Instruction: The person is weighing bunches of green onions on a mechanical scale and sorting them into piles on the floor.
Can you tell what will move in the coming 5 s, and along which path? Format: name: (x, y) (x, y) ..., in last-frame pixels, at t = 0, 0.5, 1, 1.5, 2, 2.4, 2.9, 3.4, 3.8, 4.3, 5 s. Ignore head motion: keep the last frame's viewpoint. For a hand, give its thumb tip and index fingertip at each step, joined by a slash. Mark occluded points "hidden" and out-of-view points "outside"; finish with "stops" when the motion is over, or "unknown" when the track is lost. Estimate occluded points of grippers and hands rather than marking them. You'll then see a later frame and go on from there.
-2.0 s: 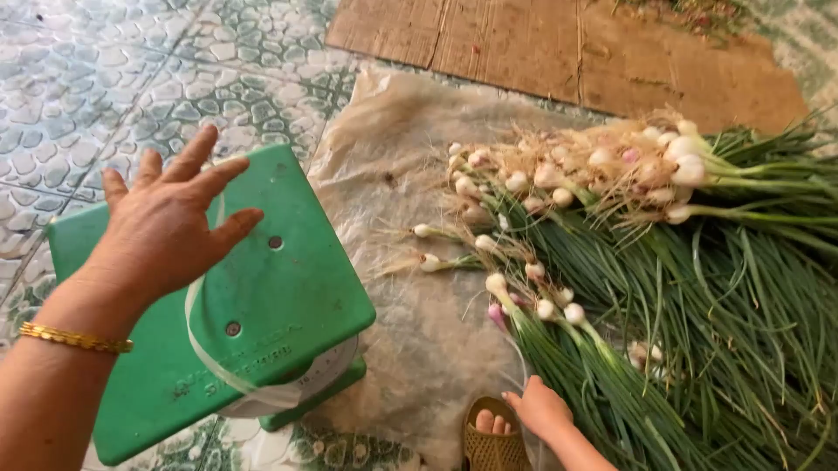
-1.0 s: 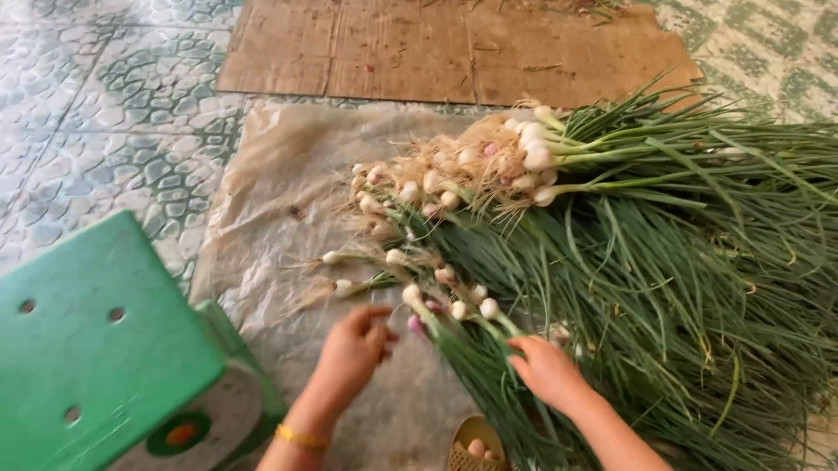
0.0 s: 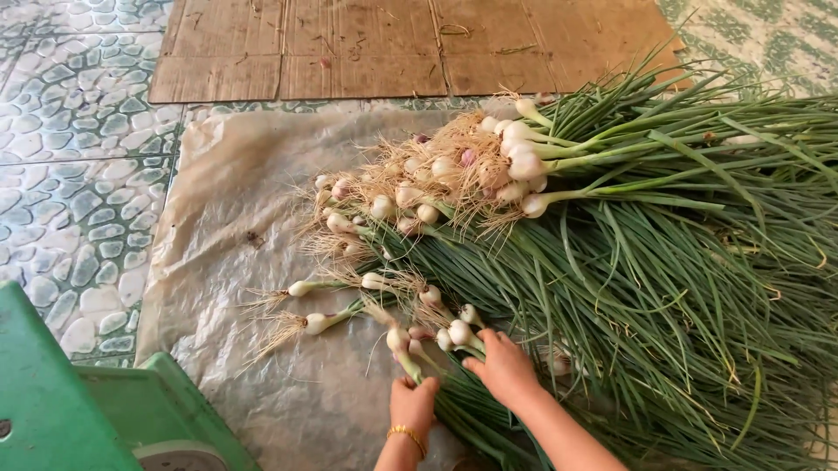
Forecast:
large bunch of green onions: (452, 390) (482, 365) (481, 357) (467, 345) (449, 352) (441, 383) (441, 378) (473, 344) (531, 327) (471, 346) (490, 356)
left hand: (435, 382)/(423, 382) (482, 358)/(473, 341) (494, 348)/(471, 312) (485, 329)/(485, 311) (449, 327)/(446, 314) (437, 359)/(432, 342) (447, 361)/(446, 346) (482, 335)/(485, 315) (543, 306)/(536, 268) (447, 324)/(459, 276) (504, 342)/(510, 309)
right hand: (464, 361)/(479, 337) (472, 338)/(473, 322) (467, 329)/(467, 296) (448, 315)/(455, 273) (490, 318)/(487, 305) (486, 335)/(490, 330) (450, 341)/(460, 327) (511, 304)/(491, 280) (586, 264)/(544, 262) (504, 297)/(471, 272) (542, 334)/(510, 261)

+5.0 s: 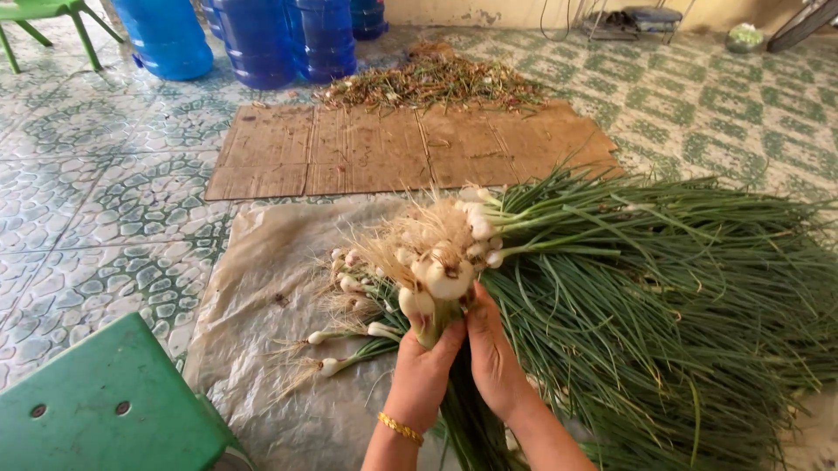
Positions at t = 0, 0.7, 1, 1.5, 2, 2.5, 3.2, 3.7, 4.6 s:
large bunch of green onions: (452, 327) (341, 352) (340, 364) (361, 365) (406, 346) (416, 341) (404, 377) (412, 379) (448, 373)
small bunch of purple-bulbed green onions: (404, 374) (404, 374) (404, 374) (433, 358) (427, 304) (429, 313) hidden hidden hidden
small bunch of white-bulbed green onions: hidden (604, 451) (604, 451) (604, 451) (604, 451) (604, 451) (604, 451) (604, 451) (619, 465)
left hand: (459, 318)/(465, 304) (332, 307)/(333, 305) (341, 347)/(350, 321) (373, 356)/(378, 349) (407, 341)/(420, 322) (440, 354)/(445, 325) (411, 352)/(410, 323) (417, 350)/(413, 323) (457, 349)/(453, 329)

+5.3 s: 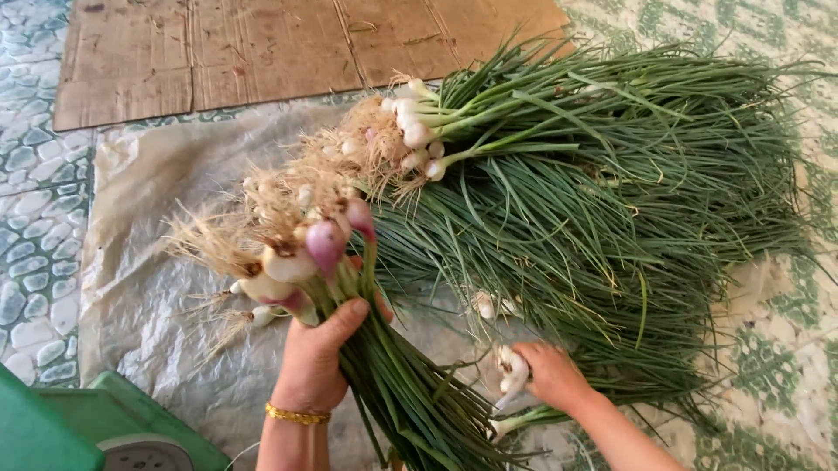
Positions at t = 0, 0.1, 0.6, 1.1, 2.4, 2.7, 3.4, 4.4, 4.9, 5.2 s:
large bunch of green onions: (367, 334) (360, 327) (350, 327) (315, 335) (296, 340) (291, 334) (236, 312) (264, 317) (364, 270) (295, 299)
small bunch of white-bulbed green onions: (563, 386) (559, 397) (555, 418) (549, 445) hidden (608, 426) hidden hidden hidden hidden
left hand: (368, 304)/(365, 274) (361, 302)/(357, 266) (356, 301)/(354, 278) (330, 311)/(315, 268) (313, 324)/(302, 292) (318, 325)/(306, 274) (316, 305)/(283, 266) (302, 407)/(226, 326) (387, 375)/(336, 348) unknown
right hand: (518, 387)/(510, 354) (523, 410)/(509, 377) (525, 418)/(497, 379) (473, 442)/(478, 400) unknown

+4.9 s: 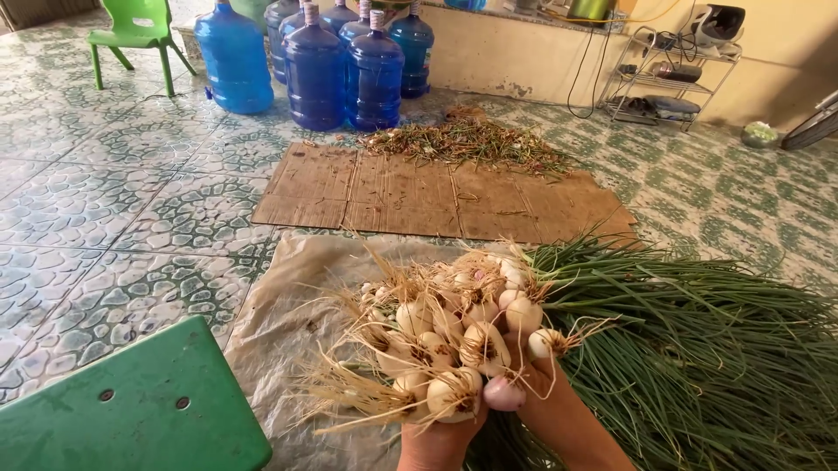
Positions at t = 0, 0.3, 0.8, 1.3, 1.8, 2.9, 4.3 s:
large bunch of green onions: (471, 377) (465, 370) (412, 400) (379, 438) (406, 431) (296, 469) (310, 464)
right hand: (491, 357)/(491, 328) (505, 371)/(493, 310) (473, 366)/(415, 337) (456, 424)/(366, 362) (414, 373)/(351, 357) outside outside/(261, 464)

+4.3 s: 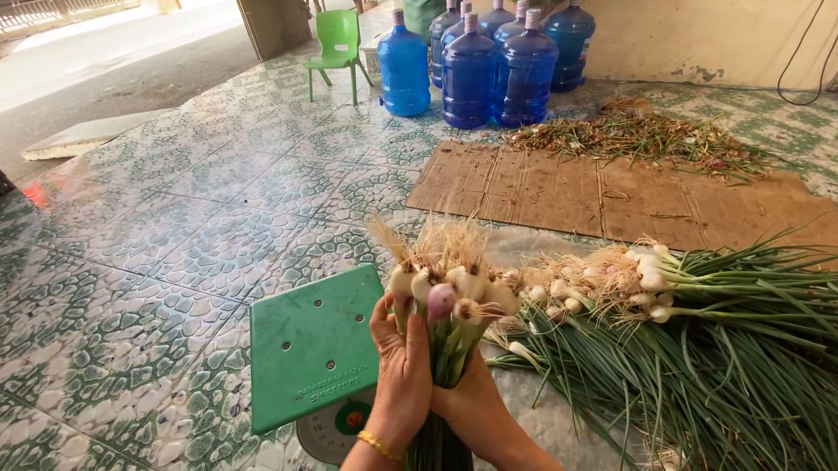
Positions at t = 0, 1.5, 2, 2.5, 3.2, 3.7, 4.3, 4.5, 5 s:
large bunch of green onions: (445, 347) outside (57, 430) (206, 368) (180, 352) (217, 319) (217, 337) (204, 328) (236, 269)
white plastic tie strip: hidden outside (414, 466) (251, 446) (463, 221) (400, 175) (357, 379) (338, 322) (442, 276)
left hand: (412, 318)/(399, 296) (11, 434)/(63, 388) outside/(21, 374) (203, 347)/(194, 323) (133, 329)/(168, 300) (187, 284)/(207, 264) (185, 310)/(228, 278) (180, 294)/(213, 274) (216, 225)/(126, 231)
right hand: (400, 387)/(414, 340) (458, 393)/(467, 379) (533, 423)/(527, 434) (306, 223)/(298, 165) (391, 383)/(355, 372) (362, 339)/(332, 318) (343, 351)/(335, 345) (409, 305)/(394, 290) (310, 383)/(323, 341)

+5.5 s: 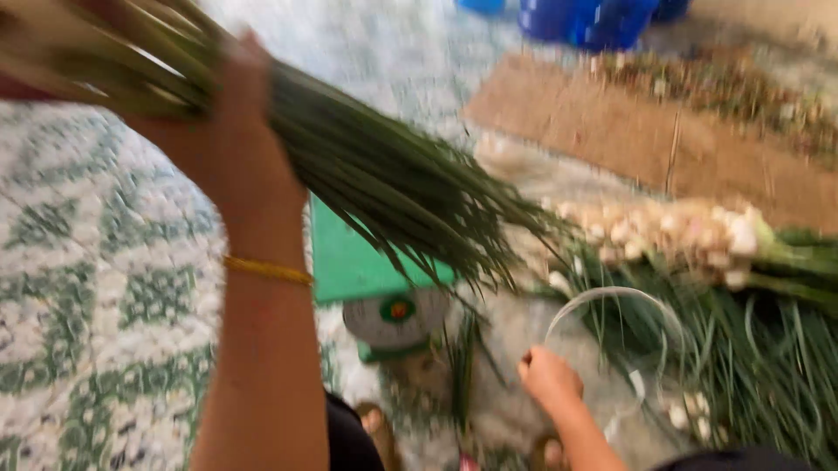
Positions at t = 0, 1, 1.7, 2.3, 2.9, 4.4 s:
large bunch of green onions: (295, 124) (285, 145) (463, 180) (478, 187) (485, 203) (456, 208)
white plastic tie strip: (628, 292) (753, 155) (705, 125) (639, 84) (732, 211) (598, 339)
single green onion with pinkish bulb: (465, 412) (731, 221) (558, 143) (525, 133) hidden hidden
left hand: (248, 45)/(131, 48) (272, 69)/(215, 4) (498, 188)/(495, 155) (491, 211)/(487, 177) (530, 222)/(514, 179) (477, 206)/(460, 178)
right hand: (518, 365)/(520, 365) (724, 209)/(715, 199) (543, 151)/(530, 139) (522, 167)/(529, 132) (533, 174)/(533, 154) (519, 208)/(493, 209)

